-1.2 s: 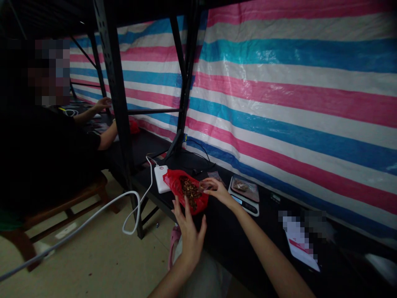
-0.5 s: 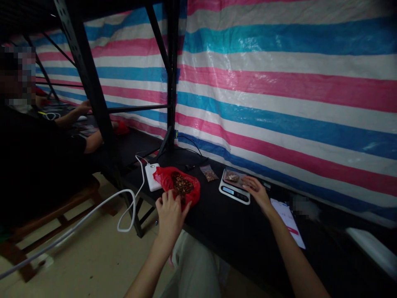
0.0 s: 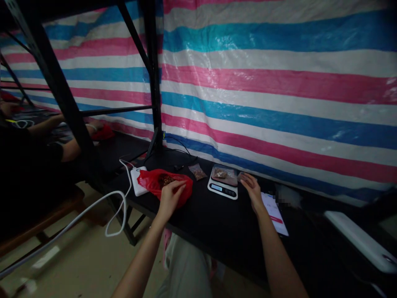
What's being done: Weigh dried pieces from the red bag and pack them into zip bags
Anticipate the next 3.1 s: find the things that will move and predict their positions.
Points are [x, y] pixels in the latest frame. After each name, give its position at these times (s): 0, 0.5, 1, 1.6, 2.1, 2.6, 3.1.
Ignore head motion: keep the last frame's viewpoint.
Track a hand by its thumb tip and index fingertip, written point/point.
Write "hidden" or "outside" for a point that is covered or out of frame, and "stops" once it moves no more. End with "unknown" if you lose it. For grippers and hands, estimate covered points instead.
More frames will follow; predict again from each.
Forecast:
red plastic bag of dried pieces: [166, 184] [174, 183] stops
small clear zip bag: [244, 177] [244, 177] [236, 176] [235, 174] [233, 172] [231, 165] [228, 170]
small portion of dried pieces: [221, 175] [221, 175] [221, 175] [223, 173] [225, 171] [223, 166] [222, 168]
left hand: [184, 185]/[188, 182] [201, 188]/[208, 182] [220, 194]/[228, 188] [233, 180]/[232, 168] [233, 176]/[233, 169] [231, 170]/[230, 165] [231, 174]/[228, 163]
right hand: [241, 180]/[244, 173] [241, 180]/[243, 173] [240, 179]/[244, 173] [241, 178]/[245, 171] [237, 174]/[238, 167] [235, 165]/[226, 161] [241, 176]/[237, 170]

